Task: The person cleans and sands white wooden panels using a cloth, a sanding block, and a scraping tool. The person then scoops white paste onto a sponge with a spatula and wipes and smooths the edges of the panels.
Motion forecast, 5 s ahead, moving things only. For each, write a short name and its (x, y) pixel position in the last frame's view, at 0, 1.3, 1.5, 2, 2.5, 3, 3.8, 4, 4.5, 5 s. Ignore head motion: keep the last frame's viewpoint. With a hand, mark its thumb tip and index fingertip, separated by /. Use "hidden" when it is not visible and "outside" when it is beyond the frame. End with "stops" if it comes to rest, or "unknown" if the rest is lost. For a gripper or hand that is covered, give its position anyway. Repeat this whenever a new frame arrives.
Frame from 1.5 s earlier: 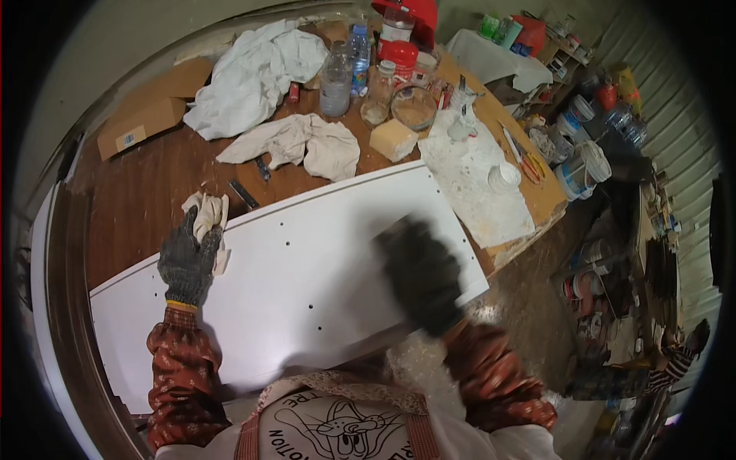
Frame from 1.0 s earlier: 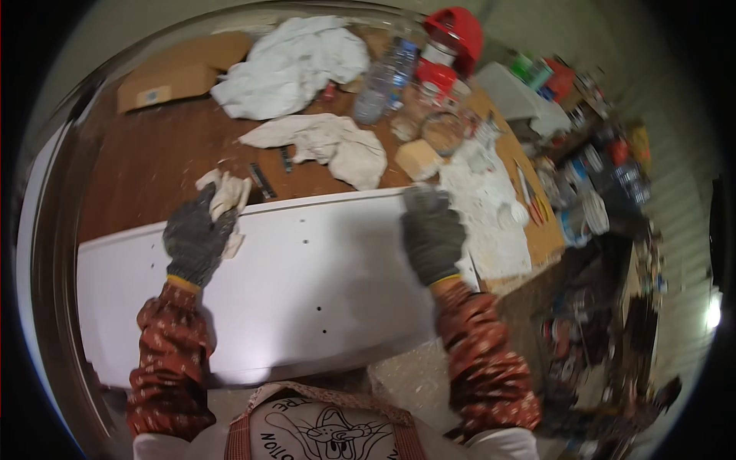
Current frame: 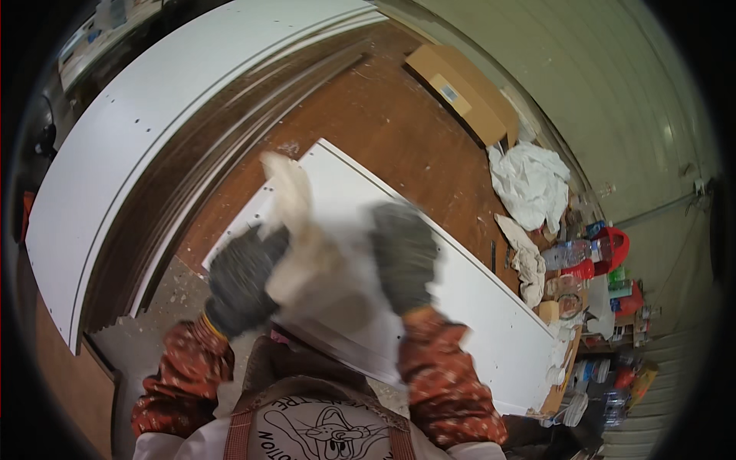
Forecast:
beige wiping cloth: (297, 230) (327, 272) (343, 309) (339, 300) (306, 282) (350, 156) (346, 165) (336, 158) (354, 162) (502, 291)
gray sandpaper piece: (385, 215) (297, 158) (229, 238) (253, 217) (349, 135) (249, 278) (440, 355) (487, 373) (519, 396) (527, 394)
left hand: (291, 277)/(284, 235) (331, 315)/(330, 286) (340, 312)/(344, 289) (348, 321)/(340, 296) (298, 317)/(293, 284) (341, 176)/(345, 145) (324, 177)/(353, 149) (312, 164)/(342, 140) (339, 167)/(369, 143) (494, 302)/(508, 281)
right hand: (376, 235)/(383, 208) (306, 170)/(289, 151) (239, 258)/(218, 231) (259, 240)/(256, 224) (344, 150)/(340, 133) (257, 297)/(257, 269) (426, 358)/(428, 354) (472, 378)/(482, 375) (510, 393)/(518, 393) (514, 396)/(526, 394)

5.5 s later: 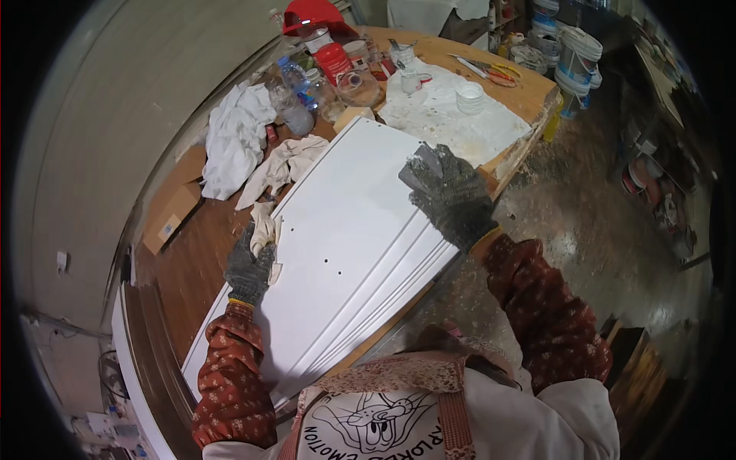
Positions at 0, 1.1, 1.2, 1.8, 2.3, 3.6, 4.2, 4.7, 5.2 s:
beige wiping cloth: (266, 233) (286, 217) (299, 210) (323, 179) (330, 170) (268, 305) (267, 344) stops
gray sandpaper piece: (416, 171) (488, 137) (455, 148) (444, 160) (357, 140) (334, 172) hidden hidden hidden
left hand: (271, 246)/(253, 222) (292, 229)/(271, 200) (302, 213)/(283, 183) (327, 188)/(306, 164) (340, 184)/(319, 162) (298, 316)/(267, 315) (293, 353)/(267, 349) (291, 358)/(267, 349) (298, 353)/(268, 346)
right hand: (416, 193)/(412, 168) (479, 156)/(476, 133) (449, 167)/(446, 139) (448, 175)/(435, 138) (368, 139)/(353, 128) (332, 168)/(321, 162) (275, 218)/(281, 209) stops

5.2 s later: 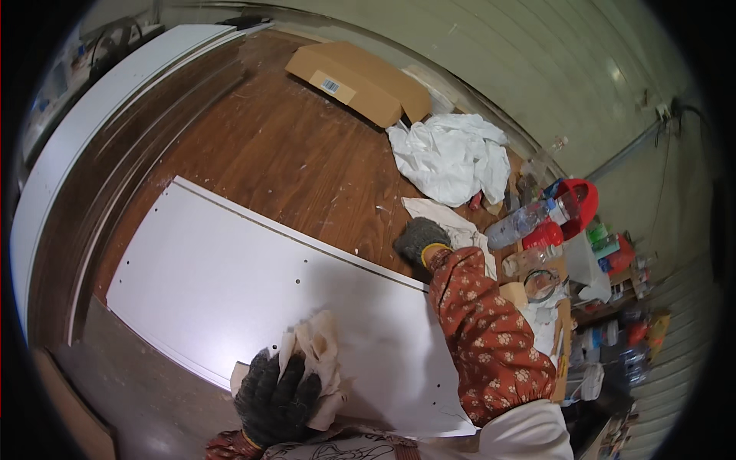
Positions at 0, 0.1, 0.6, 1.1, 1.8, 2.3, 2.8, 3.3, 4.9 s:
beige wiping cloth: (313, 362) (311, 362) (304, 359) (308, 355) (356, 337) (383, 336) (389, 338) (489, 374) (398, 316)
dark scraping blade: hidden hidden hidden (458, 216) (510, 399) (495, 376) (485, 375) (523, 346) (498, 378)
left hand: (325, 398)/(316, 371) (319, 397)/(309, 372) (322, 394)/(310, 370) (315, 392)/(304, 367) (347, 373)/(349, 339) (369, 373)/(380, 342) (375, 373)/(387, 343) (467, 400)/(491, 375) (390, 340)/(398, 307)
right hand: (402, 236)/(412, 238) (403, 238)/(413, 235) (400, 225)/(408, 227) (456, 231)/(450, 225) (504, 405)/(505, 393) (484, 388)/(483, 376) (476, 385)/(474, 377) (507, 351)/(514, 338) (486, 385)/(489, 371)

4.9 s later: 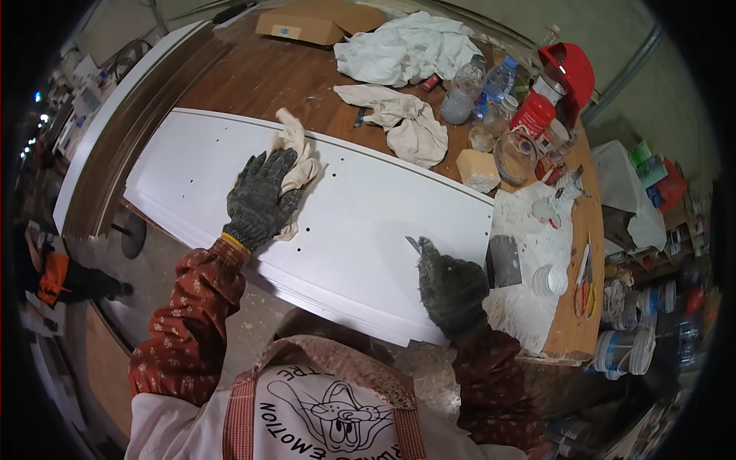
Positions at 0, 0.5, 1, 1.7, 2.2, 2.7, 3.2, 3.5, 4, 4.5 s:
beige wiping cloth: (294, 164) (296, 162) (445, 255) (167, 166) (272, 187) (363, 168) (429, 236) (493, 223) (347, 149) (282, 142)
dark scraping blade: (414, 245) (418, 243) (498, 231) (488, 229) (499, 249) (507, 266) (514, 279) (481, 309) (486, 274) hidden
left hand: (293, 192)/(289, 153) (293, 193)/(290, 155) (406, 270)/(428, 240) (186, 169)/(176, 156) (248, 212)/(257, 173) (343, 205)/(361, 170) (377, 261)/(417, 239) (472, 244)/(500, 215) (336, 163)/(341, 128) (271, 159)/(268, 126)
right hand: (422, 270)/(422, 247) (427, 265)/(430, 243) (499, 257)/(509, 250) (480, 245)/(489, 219) (498, 250)/(513, 238) (514, 289)/(529, 288) (497, 293)/(517, 289) (477, 323)/(491, 315) (484, 295)/(496, 285) (558, 196)/(574, 185)

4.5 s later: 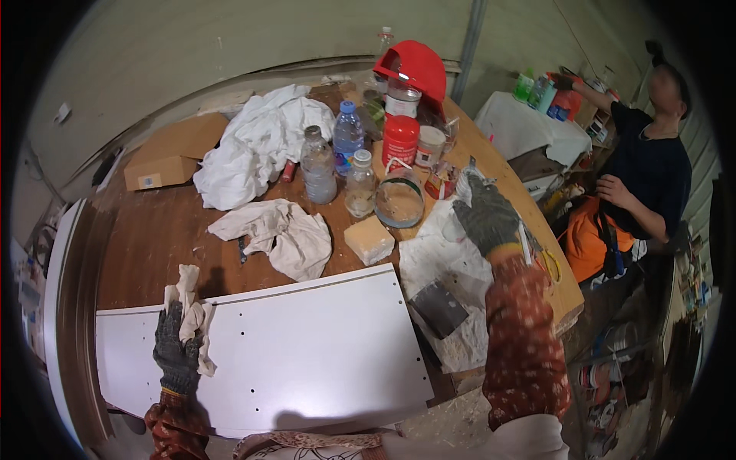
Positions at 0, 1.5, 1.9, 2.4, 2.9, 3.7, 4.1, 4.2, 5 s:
beige wiping cloth: (191, 313) (112, 336) (103, 352) (100, 352) (99, 352) (111, 350) (100, 358) (113, 362) (131, 359)
metal spatula: (471, 168) (313, 209) (139, 299) (116, 311) (119, 315) (84, 309) (311, 274) (396, 288) (425, 264)
left hand: (192, 333)/(172, 304) (129, 349)/(108, 326) (109, 367)/(94, 348) (107, 368)/(92, 350) (106, 367)/(93, 350) (113, 365)/(103, 346) (114, 367)/(97, 347) (122, 374)/(104, 353) (137, 372)/(117, 353)
right hand: (458, 208)/(469, 185) (349, 206)/(336, 219) (146, 296)/(146, 290) (120, 310)/(115, 304) (124, 318)/(116, 312) (103, 314)/(97, 299) (333, 307)/(326, 311) (441, 299)/(429, 300) (449, 270)/(447, 257)

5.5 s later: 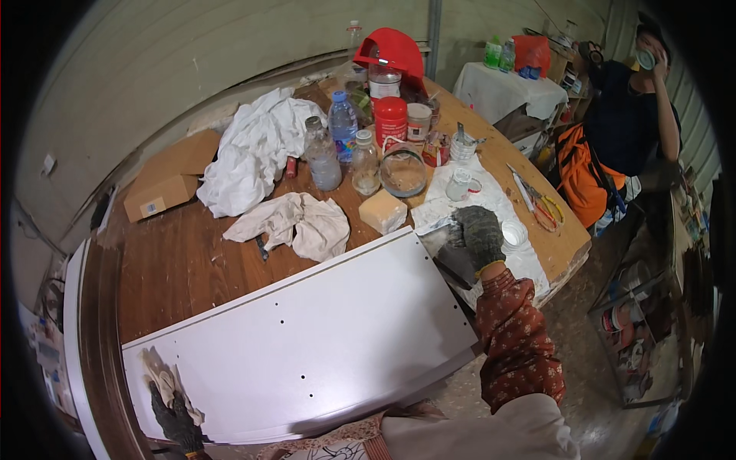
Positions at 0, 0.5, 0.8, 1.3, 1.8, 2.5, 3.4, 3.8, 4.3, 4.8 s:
beige wiping cloth: (164, 383) (165, 382) (163, 382) (167, 384) (168, 386) (173, 387) (153, 401) (151, 400) (134, 398) (136, 358)
stack of white wooden panels: (293, 348) (293, 348) (293, 348) (293, 348) (293, 348) (293, 348) (268, 347) (266, 347) (274, 351) (274, 351)
yellow sponge block: (383, 213) (383, 213) (383, 213) (383, 213) (383, 213) (409, 181) (353, 235) (159, 324) (141, 329) (277, 234)
left hand: (175, 398)/(151, 382) (174, 398)/(150, 382) (174, 397)/(150, 381) (174, 400)/(152, 386) (180, 399)/(156, 385) (181, 401)/(158, 391) (166, 411)/(144, 405) (167, 414)/(149, 407) (143, 408)/(133, 400) (147, 370)/(146, 355)
right hand: (451, 230)/(453, 215) (452, 227)/(453, 214) (455, 225)/(452, 213) (501, 174)/(502, 168) (475, 155)/(484, 144) (403, 187)/(413, 161) (337, 241)/(356, 218) (164, 335)/(151, 308) (141, 341)/(128, 316) (317, 249)/(317, 202)

